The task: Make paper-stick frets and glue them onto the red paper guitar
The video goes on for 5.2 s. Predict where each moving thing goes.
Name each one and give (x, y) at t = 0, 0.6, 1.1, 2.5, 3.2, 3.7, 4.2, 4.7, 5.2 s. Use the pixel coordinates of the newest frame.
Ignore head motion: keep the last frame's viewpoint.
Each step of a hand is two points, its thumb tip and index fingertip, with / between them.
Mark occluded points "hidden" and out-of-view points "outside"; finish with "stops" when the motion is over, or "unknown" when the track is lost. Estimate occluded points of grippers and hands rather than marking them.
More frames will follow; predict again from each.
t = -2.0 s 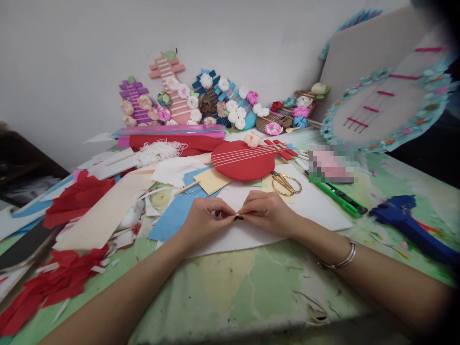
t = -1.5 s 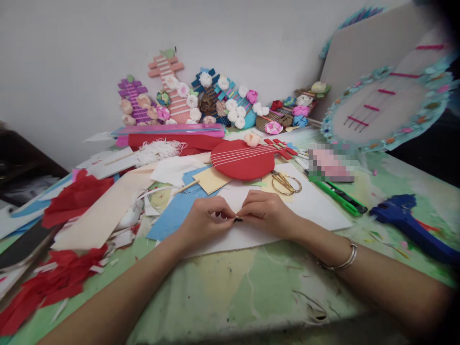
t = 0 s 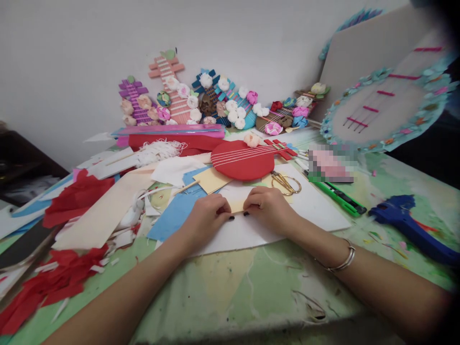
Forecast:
pale yellow paper strip: (237, 206) (239, 206) (238, 202) (236, 195) (235, 182) (236, 193) (238, 199) (235, 197) (232, 195)
left hand: (227, 213)/(228, 218) (229, 212)/(232, 220) (240, 213)/(237, 218) (232, 209)/(228, 218) (226, 193)/(215, 173) (229, 202)/(228, 211) (228, 208)/(232, 208) (230, 206)/(231, 207) (228, 205)/(228, 206)
right hand: (250, 206)/(246, 214) (248, 205)/(247, 215) (248, 206)/(244, 214) (245, 203)/(244, 207) (250, 190)/(257, 188) (244, 204)/(239, 195) (243, 209)/(240, 206) (244, 209)/(236, 205) (245, 203)/(237, 200)

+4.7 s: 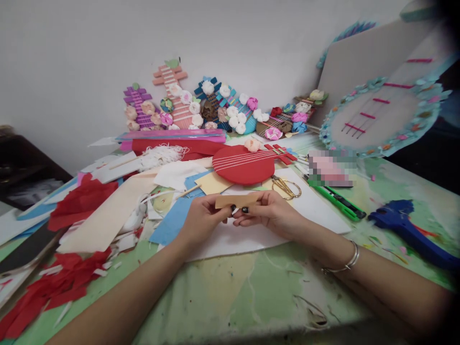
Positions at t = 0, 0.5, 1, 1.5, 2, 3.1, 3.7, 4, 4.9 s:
pale yellow paper strip: (236, 201) (234, 199) (234, 205) (235, 205) (230, 201) (239, 216) (241, 195) stops
left hand: (232, 210)/(233, 211) (230, 209)/(230, 210) (231, 212)/(234, 215) (235, 214)/(238, 216) (234, 210)/(231, 218) (233, 221)/(238, 220) (229, 207)/(231, 209) (223, 204)/(228, 208) (230, 206)/(235, 208)
right hand: (245, 213)/(237, 209) (246, 207)/(239, 204) (250, 211)/(244, 206) (249, 213)/(244, 206) (242, 212)/(242, 205) (247, 217)/(240, 213) (251, 204)/(249, 201) (249, 207)/(249, 203) (244, 204)/(244, 206)

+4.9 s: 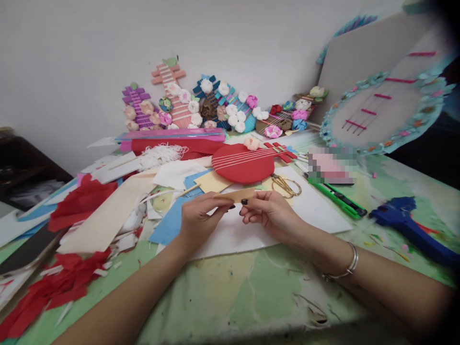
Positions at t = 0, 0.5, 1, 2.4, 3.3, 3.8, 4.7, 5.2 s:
left hand: (229, 205)/(234, 207) (230, 203)/(230, 204) (235, 204)/(226, 200) (229, 197)/(220, 198) (227, 201)/(227, 203) (228, 204)/(228, 211) (231, 207)/(228, 214) (234, 208)/(231, 217)

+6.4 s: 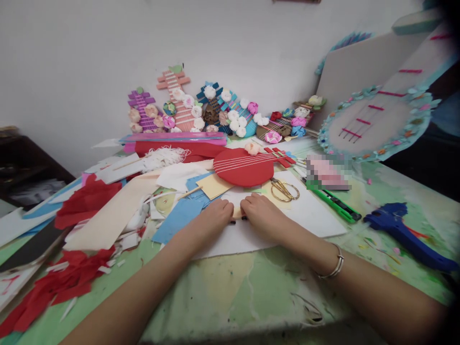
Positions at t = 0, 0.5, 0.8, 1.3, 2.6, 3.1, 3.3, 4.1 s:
left hand: (229, 216)/(228, 223) (239, 219)/(232, 226) (240, 218)/(233, 227) (238, 220)/(233, 225) (233, 217)/(229, 223) stops

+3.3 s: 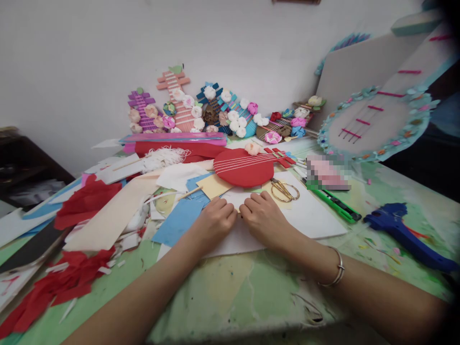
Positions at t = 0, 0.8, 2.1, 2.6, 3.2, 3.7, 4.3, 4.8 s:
left hand: (235, 214)/(229, 223) (235, 216)/(229, 225) (237, 217)/(230, 227) (237, 218)/(230, 226) (233, 217)/(226, 226) (231, 221)/(228, 225) (229, 221)/(232, 223) (223, 221)/(229, 220)
right hand: (246, 211)/(248, 219) (244, 212)/(249, 221) (241, 215)/(248, 222) (241, 216)/(247, 221) (247, 214)/(253, 219) (251, 217)/(258, 221) (248, 213)/(249, 223) (251, 213)/(246, 220)

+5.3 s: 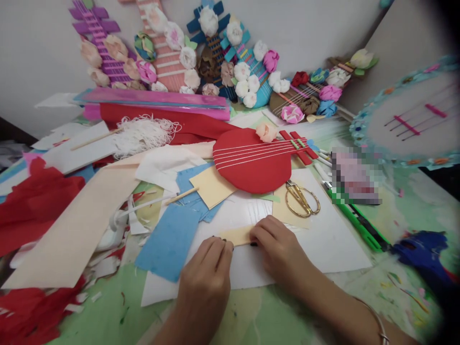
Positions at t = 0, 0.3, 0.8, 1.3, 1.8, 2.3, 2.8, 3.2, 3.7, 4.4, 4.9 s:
left hand: (228, 251)/(236, 247) (222, 248)/(230, 251) (230, 256)/(234, 257) (237, 261)/(236, 266) (228, 261)/(231, 256) (230, 266)/(230, 261) (230, 262)/(233, 262) (225, 250)/(231, 260) (230, 252)/(236, 258) (239, 253)/(243, 256) (235, 252)/(240, 254)
right hand: (267, 240)/(253, 246) (263, 240)/(254, 247) (264, 238)/(254, 245) (264, 240)/(255, 246) (265, 242)/(255, 246) (267, 242)/(255, 246) (267, 241)/(255, 246) (266, 239)/(256, 246) (267, 242)/(256, 248) (260, 242)/(253, 252) (250, 246)/(249, 252)

